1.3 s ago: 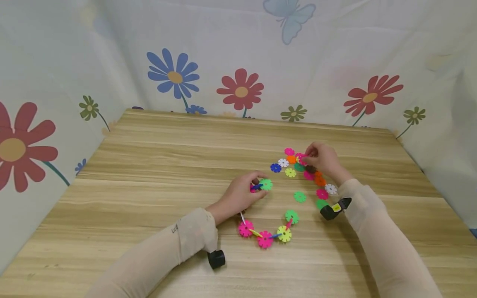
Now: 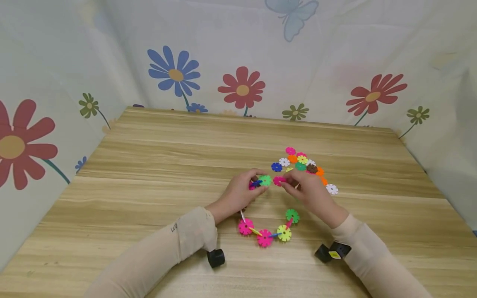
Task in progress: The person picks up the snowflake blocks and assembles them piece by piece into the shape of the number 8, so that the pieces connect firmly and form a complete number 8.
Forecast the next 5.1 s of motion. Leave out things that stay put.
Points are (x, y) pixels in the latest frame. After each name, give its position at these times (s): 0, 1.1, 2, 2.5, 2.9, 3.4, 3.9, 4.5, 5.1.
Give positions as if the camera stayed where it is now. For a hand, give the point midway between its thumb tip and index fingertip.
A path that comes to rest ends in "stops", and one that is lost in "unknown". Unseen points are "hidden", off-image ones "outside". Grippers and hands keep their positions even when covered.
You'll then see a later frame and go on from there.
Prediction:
pink snowflake block: (279, 180) (275, 178) (269, 180) (268, 181) (268, 181) (269, 181) stops
orange snowflake block: (323, 180) (323, 180) (323, 180) (323, 180) (323, 180) (321, 179) (315, 173) (291, 176) (280, 181)
right hand: (276, 183) (271, 181) (281, 175) (306, 170) (313, 178) (314, 180) (309, 172) (284, 175) (275, 179)

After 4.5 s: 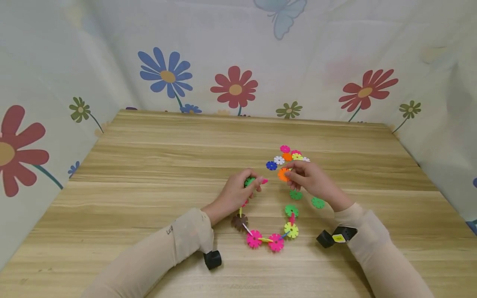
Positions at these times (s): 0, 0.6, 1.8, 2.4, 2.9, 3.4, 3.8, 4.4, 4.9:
pink snowflake block: (264, 181) (265, 183) (257, 186) stops
orange snowflake block: (285, 175) (273, 179) (264, 182) stops
pink snowflake block: (318, 191) (318, 191) (318, 191) (318, 191) (318, 191) (316, 191) (316, 190) (317, 190) (299, 180)
right hand: (278, 173) (269, 178) (265, 179) (287, 174) (307, 184) (309, 190) (309, 190) (310, 189) (296, 180)

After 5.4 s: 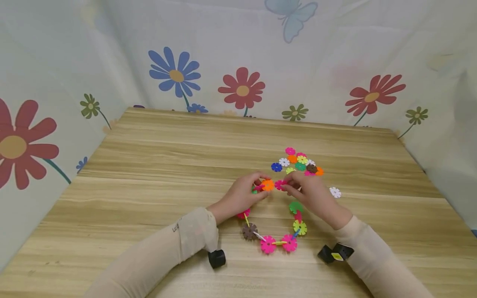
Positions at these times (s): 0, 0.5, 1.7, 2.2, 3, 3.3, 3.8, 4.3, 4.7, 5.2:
orange snowflake block: (268, 185) (269, 186) (260, 182) stops
pink snowflake block: (281, 185) (277, 187) (273, 185) stops
yellow snowflake block: (291, 171) (291, 171) (291, 171) (291, 171) (291, 171) (291, 171) (291, 171) (294, 171) (288, 177) (281, 183)
right hand: (278, 187) (275, 190) (278, 181) (292, 176) (290, 174) (287, 172) (286, 171) (290, 168) (283, 175) (277, 180)

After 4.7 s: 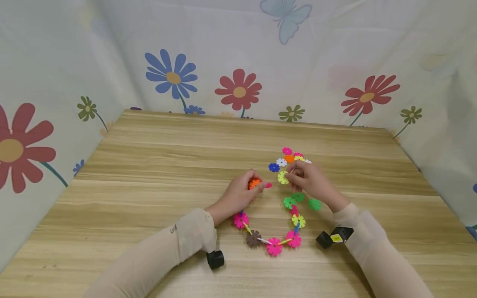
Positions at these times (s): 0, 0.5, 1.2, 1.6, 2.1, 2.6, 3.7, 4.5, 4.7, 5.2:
orange snowflake block: (254, 183) (254, 183) (252, 183) (248, 180) (247, 181) (249, 189) (248, 191) (249, 191) (250, 191) (252, 186)
pink snowflake block: (268, 185) (267, 184) (265, 183) (260, 179) (259, 182) (260, 184) (257, 184) (258, 185) (259, 185) (263, 187)
yellow snowflake block: (283, 177) (276, 183) (281, 179) (291, 178) (293, 182) stops
right hand: (280, 175) (273, 180) (277, 176) (287, 174) (287, 179) (286, 179) (287, 180) (286, 178) (278, 186) (268, 186)

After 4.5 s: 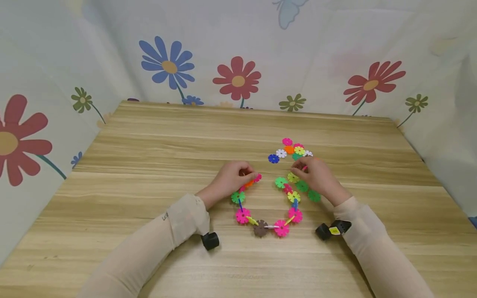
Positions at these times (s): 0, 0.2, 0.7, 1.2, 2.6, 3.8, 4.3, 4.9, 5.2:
multicolored snowflake block chain: (267, 205) (268, 206) (267, 204) (265, 205) (262, 204) (253, 181) (250, 171) stops
pink snowflake block: (242, 190) (243, 189) hidden hidden hidden (235, 169) (232, 163) stops
orange snowflake block: (248, 184) (249, 184) (250, 179) (249, 178) hidden (241, 165) (237, 158) stops
pink snowflake block: (257, 178) (258, 178) (261, 180) (261, 182) hidden (249, 163) (245, 157) stops
green snowflake block: (301, 186) (301, 186) (301, 186) (301, 186) (301, 186) (301, 185) (278, 181) (272, 182) (270, 182)
left hand: (252, 176) (254, 176) (256, 178) (257, 179) (265, 185) (265, 198) (261, 187) stops
right hand: (285, 171) (277, 178) (267, 179) (261, 181) (285, 169) (294, 180) (275, 183) (269, 184) (267, 184)

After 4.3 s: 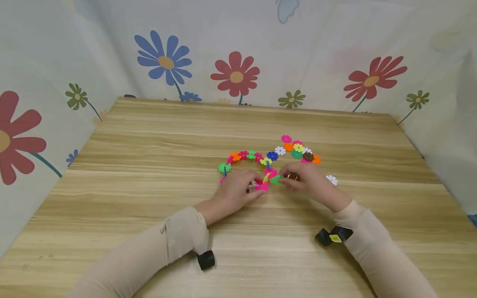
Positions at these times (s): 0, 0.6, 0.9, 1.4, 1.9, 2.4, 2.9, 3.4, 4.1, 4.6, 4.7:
yellow snowflake block: (292, 176) (292, 176) (292, 176) (292, 176) (292, 176) (292, 176) (292, 176) (292, 175) (280, 181) (273, 185) (273, 185)
green snowflake block: (277, 180) (270, 181) (269, 181) (269, 180) (266, 183) (265, 181) (262, 179) (263, 181) stops
right hand: (273, 181) (267, 182) (266, 183) (266, 182) (263, 185) (261, 183) (281, 167) (287, 175) (276, 177) (267, 179) (267, 178)

